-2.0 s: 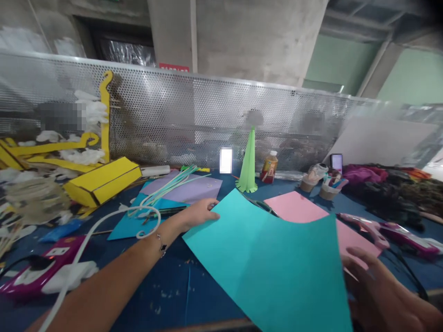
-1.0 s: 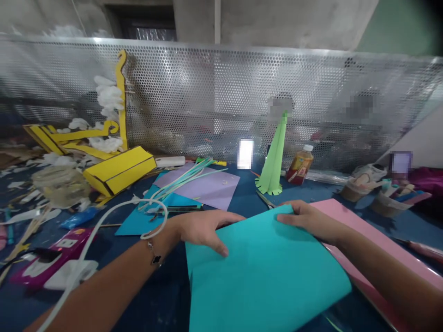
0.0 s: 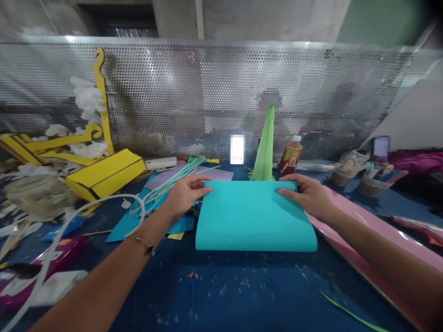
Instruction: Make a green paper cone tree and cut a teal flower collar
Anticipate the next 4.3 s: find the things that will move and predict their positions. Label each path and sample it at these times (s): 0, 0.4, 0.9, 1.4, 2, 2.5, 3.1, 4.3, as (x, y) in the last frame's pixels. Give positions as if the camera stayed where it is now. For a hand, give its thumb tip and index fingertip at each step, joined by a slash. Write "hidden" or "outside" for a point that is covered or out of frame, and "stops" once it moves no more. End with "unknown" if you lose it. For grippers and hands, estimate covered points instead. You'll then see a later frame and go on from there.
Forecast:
teal paper sheet: (254, 217) (250, 217) (247, 217) (253, 247) (254, 240) (259, 249) (259, 248) (256, 256)
left hand: (214, 189)/(213, 180) (212, 186)/(210, 180) (212, 187)/(209, 181) (213, 212)/(206, 205) (214, 211)/(211, 206) (213, 219)/(213, 214) (213, 219)/(212, 215) (247, 253)/(231, 224)
right hand: (277, 190)/(279, 183) (281, 189)/(277, 181) (279, 192)/(278, 186) (278, 213)/(276, 209) (277, 206)/(273, 202) (279, 216)/(275, 212) (279, 218)/(276, 215) (252, 242)/(255, 240)

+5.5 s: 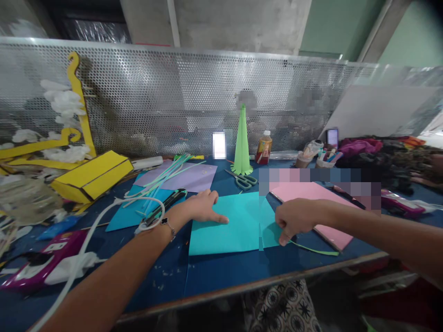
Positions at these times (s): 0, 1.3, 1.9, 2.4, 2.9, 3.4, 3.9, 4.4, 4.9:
left hand: (229, 224)/(216, 206) (237, 259)/(228, 238) (201, 262)/(197, 236) (215, 262)/(210, 240) (213, 259)/(209, 238) (196, 263)/(191, 239) (194, 262)/(190, 236) (195, 262)/(190, 234) (196, 202)/(197, 206)
right hand: (282, 245)/(293, 235) (241, 208)/(249, 212) (243, 208)/(249, 212) (219, 257)/(227, 246) (230, 257)/(232, 243) (286, 243)/(277, 224) (291, 240)/(274, 230) (285, 223)/(277, 222) (290, 252)/(283, 259)

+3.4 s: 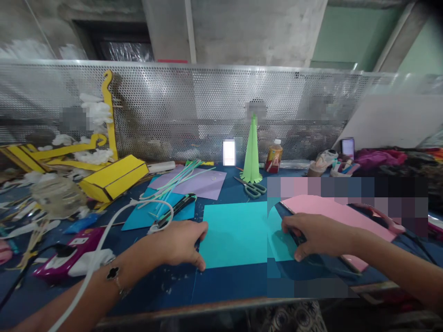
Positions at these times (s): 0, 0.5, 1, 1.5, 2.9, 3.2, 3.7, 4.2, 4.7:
teal paper sheet: (245, 234) (245, 233) (244, 229) (255, 231) (240, 202) (237, 204) (243, 203) stops
left hand: (203, 270)/(200, 245) (201, 269)/(198, 242) (203, 269)/(199, 240) (206, 208)/(207, 212) (225, 189)/(231, 190) (228, 193)/(229, 190) (225, 191)/(226, 192) (221, 187)/(222, 188) (219, 189)/(218, 183)
right hand: (297, 258)/(287, 236) (303, 255)/(284, 243) (296, 236)/(287, 234) (302, 268)/(294, 275) (249, 191)/(241, 185) (247, 194)/(240, 186) (254, 188)/(252, 185) stops

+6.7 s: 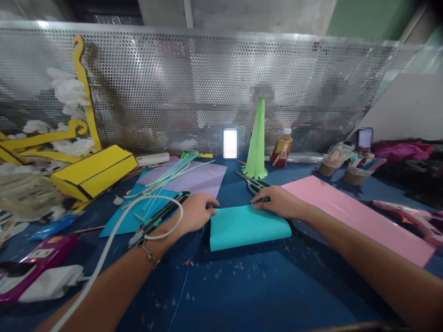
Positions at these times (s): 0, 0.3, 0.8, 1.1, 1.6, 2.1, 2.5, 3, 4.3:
left hand: (216, 211)/(222, 209) (216, 211)/(218, 212) (215, 212)/(224, 208) (215, 212)/(231, 213) (217, 216)/(242, 211) (230, 216)/(244, 213) (235, 220)/(242, 213) (234, 222)/(239, 219) (243, 237)/(243, 212)
right hand: (254, 206)/(250, 206) (254, 207)/(250, 206) (254, 208)/(250, 205) (254, 208)/(250, 206) (254, 208)/(250, 207) (254, 210)/(250, 208) (252, 214)/(248, 214) (244, 230)/(250, 227) (255, 253)/(261, 234)

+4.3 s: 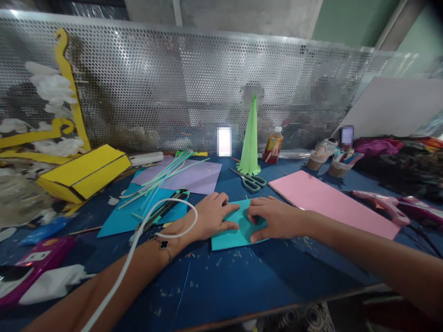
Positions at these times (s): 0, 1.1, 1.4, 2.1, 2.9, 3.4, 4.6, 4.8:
left hand: (240, 229)/(239, 206) (247, 237)/(237, 212) (261, 245)/(239, 212) (221, 251)/(217, 209) (218, 255)/(219, 219) (220, 254)/(226, 212) (219, 262)/(231, 209) (217, 262)/(231, 210)
right hand: (252, 242)/(256, 225) (241, 210)/(244, 212) (242, 210)/(245, 211) (242, 210)/(246, 213) (242, 210)/(246, 212) (240, 213)/(242, 211) (241, 254)/(238, 232) (241, 253)/(238, 232)

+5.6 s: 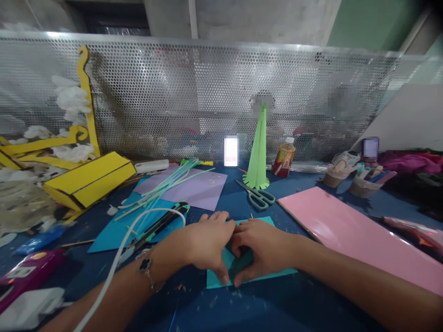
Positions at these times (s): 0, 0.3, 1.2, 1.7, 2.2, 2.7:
left hand: (226, 294)/(235, 234) (225, 295)/(242, 220) (229, 298)/(241, 235) (227, 296)/(241, 229) (229, 294)/(238, 227) (218, 280)/(232, 221)
right hand: (237, 286)/(239, 260) (234, 287)/(238, 259) (255, 279)/(241, 255) (272, 278)/(242, 235) (285, 277)/(246, 228) (279, 266)/(250, 227)

